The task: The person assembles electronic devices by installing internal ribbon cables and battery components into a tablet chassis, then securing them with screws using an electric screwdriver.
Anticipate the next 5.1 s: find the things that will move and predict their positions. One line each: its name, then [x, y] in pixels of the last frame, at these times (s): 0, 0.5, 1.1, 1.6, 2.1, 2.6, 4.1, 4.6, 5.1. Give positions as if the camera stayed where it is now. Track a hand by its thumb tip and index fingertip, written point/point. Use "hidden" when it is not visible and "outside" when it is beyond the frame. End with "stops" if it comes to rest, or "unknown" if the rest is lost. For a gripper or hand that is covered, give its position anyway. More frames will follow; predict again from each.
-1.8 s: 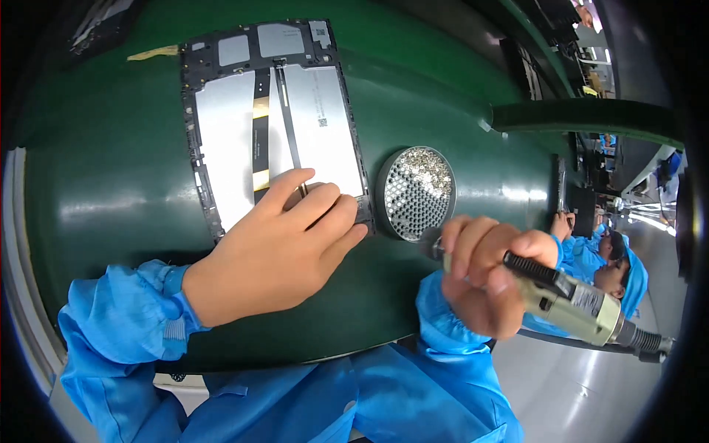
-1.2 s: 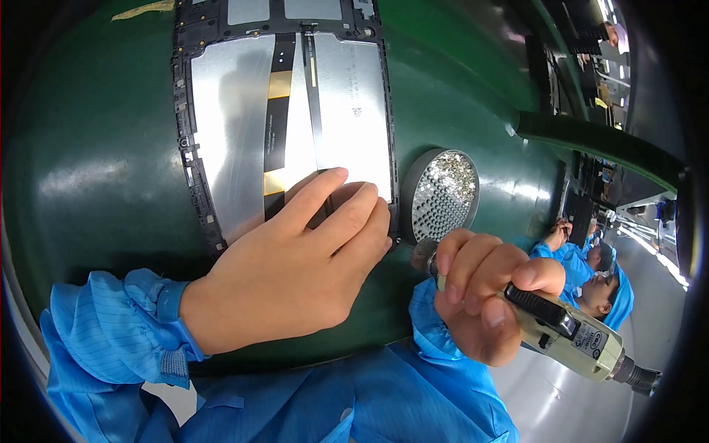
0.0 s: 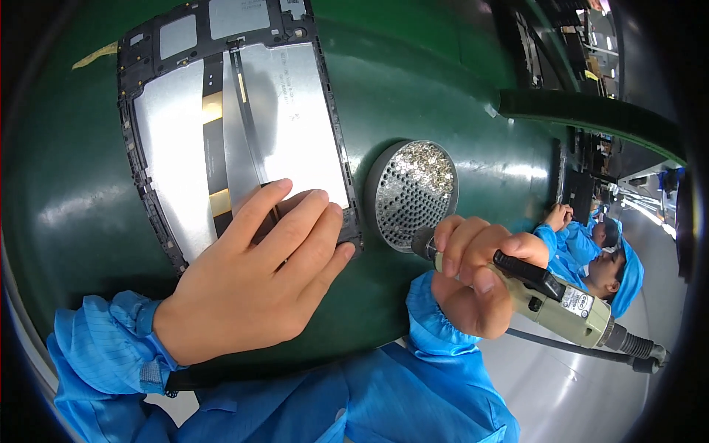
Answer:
pale green electric screwdriver: [543, 297] [535, 296] [530, 379] [474, 391] [476, 383] [505, 381] [553, 287] [551, 285] [560, 283]
tablet chassis with ribbon cables: [238, 133] [235, 131] [232, 136] [224, 146] [225, 144] [224, 131] [236, 123] [236, 125] [232, 99]
left hand: [311, 274]/[334, 250] [309, 274]/[328, 250] [303, 279]/[312, 261] [311, 281]/[311, 260] [312, 281]/[314, 260] [313, 281]/[316, 262] [278, 272]/[304, 255] [278, 275]/[290, 264] [256, 254]/[275, 233]
right hand: [486, 285]/[518, 238] [476, 281]/[507, 237] [482, 364]/[546, 323] [402, 374]/[459, 336] [400, 366]/[454, 326] [413, 361]/[464, 324] [508, 264]/[541, 236] [509, 263]/[540, 232] [523, 257]/[551, 233]

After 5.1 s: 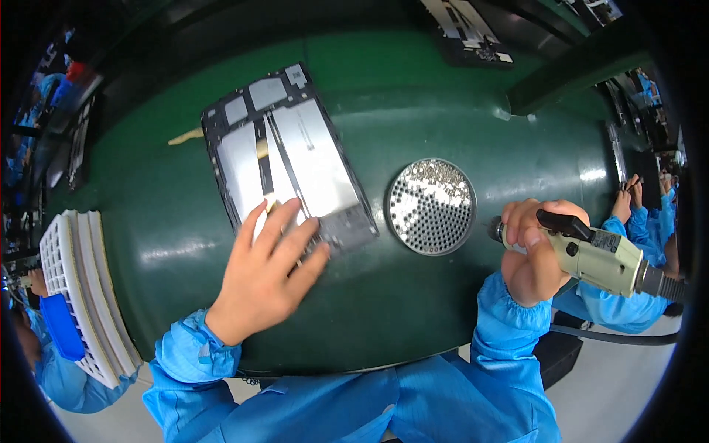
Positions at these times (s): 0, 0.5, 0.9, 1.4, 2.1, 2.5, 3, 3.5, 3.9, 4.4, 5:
pale green electric screwdriver: [582, 253] [567, 226] [559, 225] [560, 218] [572, 214] [574, 221] [575, 225] [572, 223] [582, 245] [509, 252] [491, 247]
tablet chassis with ribbon cables: [286, 161] [235, 45] [207, 53] [207, 53] [207, 53] [207, 53] [207, 53] [207, 53] [207, 53] [207, 53] hidden
tablet chassis with ribbon cables: [465, 28] [465, 28] [449, 9] [430, 1] [281, 224] [265, 247] [278, 230] [280, 225] [278, 210] [288, 182] [286, 185]
left hand: [309, 261]/[319, 243] [298, 85]/[294, 63] [436, 67]/[441, 32] [413, 38]/[426, 16] [272, 303]/[279, 266] [331, 290]/[322, 264] [341, 305]/[344, 293] [345, 308]/[346, 295] [331, 303]/[348, 285] [352, 289]/[373, 270] unknown
right hand: [530, 234]/[554, 201] [525, 211]/[542, 186] [509, 207]/[527, 192] [518, 205]/[535, 189] [522, 200]/[536, 178] [525, 206]/[537, 181] [531, 206]/[541, 179] [529, 207]/[537, 178] [543, 230]/[557, 189] [461, 259]/[469, 201] [448, 256]/[454, 205]

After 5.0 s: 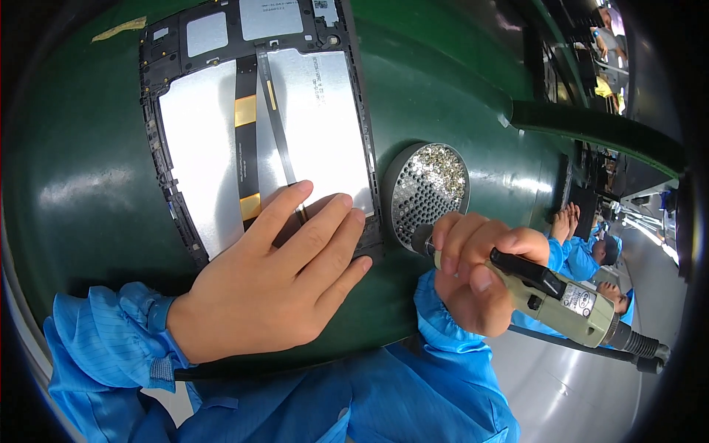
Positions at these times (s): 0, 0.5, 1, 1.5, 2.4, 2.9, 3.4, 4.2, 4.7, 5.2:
pale green electric screwdriver: [543, 295] [558, 318] [534, 357] [532, 349] [556, 298] [546, 291] [545, 299] [504, 408] [490, 396] [551, 362]
tablet chassis with ribbon cables: [263, 129] [257, 131] [255, 134] [254, 137] [259, 136] [262, 135] [256, 136] [256, 139] [249, 144] [259, 142]
right hand: [482, 284]/[513, 236] [512, 309]/[560, 255] [472, 347]/[519, 301] [466, 336]/[514, 294] [515, 282]/[555, 237] [488, 272]/[524, 237] [484, 277]/[522, 243] [428, 387]/[480, 361] [406, 364]/[453, 339] [490, 341]/[541, 306]

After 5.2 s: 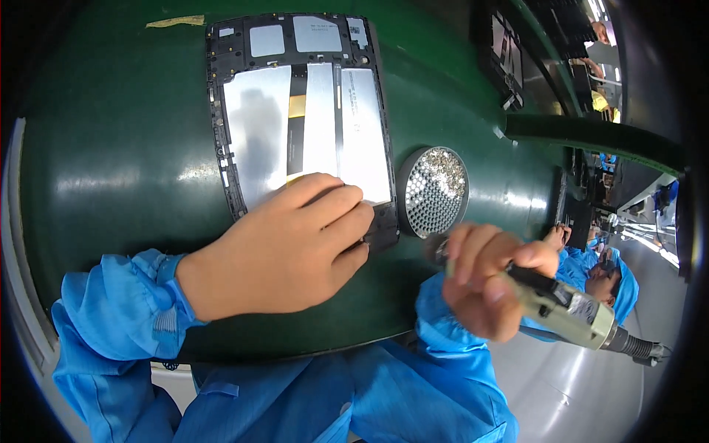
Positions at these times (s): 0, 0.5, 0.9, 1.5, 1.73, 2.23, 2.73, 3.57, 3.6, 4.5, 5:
pale green electric screwdriver: [551, 301] [553, 272] [554, 276] [550, 272] [549, 270] [563, 267] [557, 200] [538, 210] [537, 210] [542, 207] [548, 209]
tablet chassis with ribbon cables: [301, 131] [291, 130] [278, 132] [268, 136] [268, 135] [274, 130] outside outside stops
tablet chassis with ribbon cables: [505, 53] [505, 53] [505, 53] [505, 53] [505, 53] [505, 53] [505, 53] [502, 26] [501, 26] [390, 150] [318, 139]
left hand: [346, 261]/[356, 248] [341, 253]/[352, 247] [326, 262]/[328, 258] [313, 266]/[318, 261] [313, 263]/[321, 259] [305, 286]/[325, 266] [265, 11]/outside [427, 54]/[450, 22] [427, 51]/[449, 20] [239, 207]/[233, 190] [308, 276]/[328, 265]
right hand: [494, 289]/[531, 253] [512, 259]/[540, 224] [510, 261]/[539, 225] [505, 260]/[536, 226] [509, 260]/[537, 226] [528, 250]/[551, 217] [536, 188]/[544, 161] [514, 200]/[533, 179] [512, 200]/[532, 179] [519, 196]/[532, 171] [528, 195]/[536, 168]

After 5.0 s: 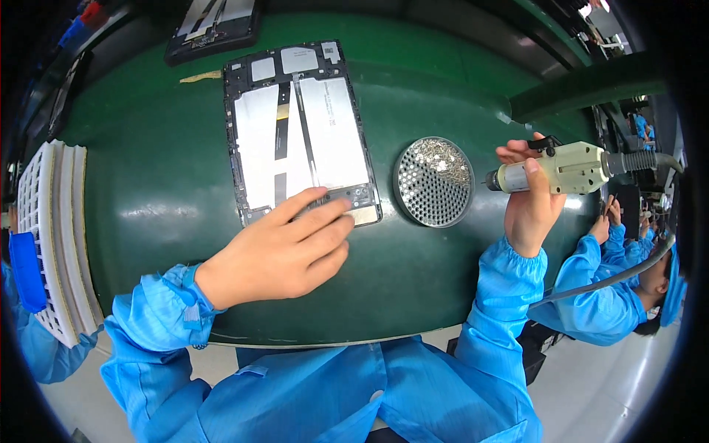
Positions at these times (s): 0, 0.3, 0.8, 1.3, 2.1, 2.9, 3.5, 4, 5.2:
pale green electric screwdriver: [556, 172] [558, 175] [554, 177] [562, 189] [533, 223] [509, 225] [472, 226] [463, 230] [520, 224]
tablet chassis with ribbon cables: [299, 135] [302, 132] [302, 133] [300, 137] [309, 148] stops
left hand: [325, 256]/[340, 244] [344, 235]/[352, 221] [348, 237]/[351, 223] [352, 238]/[351, 223] [361, 263]/[382, 239] [348, 253]/[366, 236] [354, 253]/[364, 236] [357, 252]/[367, 238] [349, 256]/[365, 236]
right hand: [529, 161]/[534, 134] [527, 165]/[532, 134] [529, 165]/[533, 136] [544, 184]/[543, 143] [496, 230]/[507, 188] [472, 232]/[483, 191] [440, 247]/[460, 203] [427, 246]/[446, 209] [480, 230]/[496, 191]

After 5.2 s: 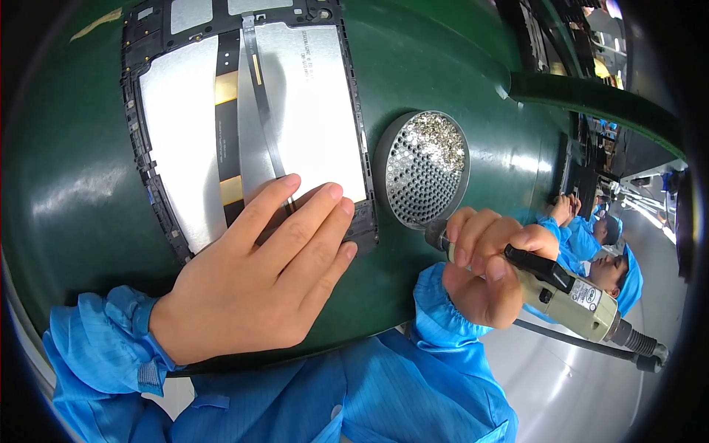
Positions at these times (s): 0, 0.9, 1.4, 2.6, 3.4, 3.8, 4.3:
pale green electric screwdriver: [548, 288] [489, 415] [480, 408] [559, 227] [554, 194] [551, 192] [545, 203]
tablet chassis with ribbon cables: [249, 122] [207, 136] [207, 133] outside hidden hidden hidden
left hand: [312, 276]/[332, 248] [307, 285]/[310, 266] [308, 276]/[311, 255] [268, 54]/[280, 37] [330, 57]/[267, 80] [312, 108]/[273, 119] [438, 35]/[435, 18]
right hand: [497, 274]/[530, 235] [413, 395]/[482, 365] [384, 378]/[442, 353] [532, 198]/[554, 184] [529, 176]/[548, 145] [522, 176]/[538, 146] [517, 186]/[540, 162]

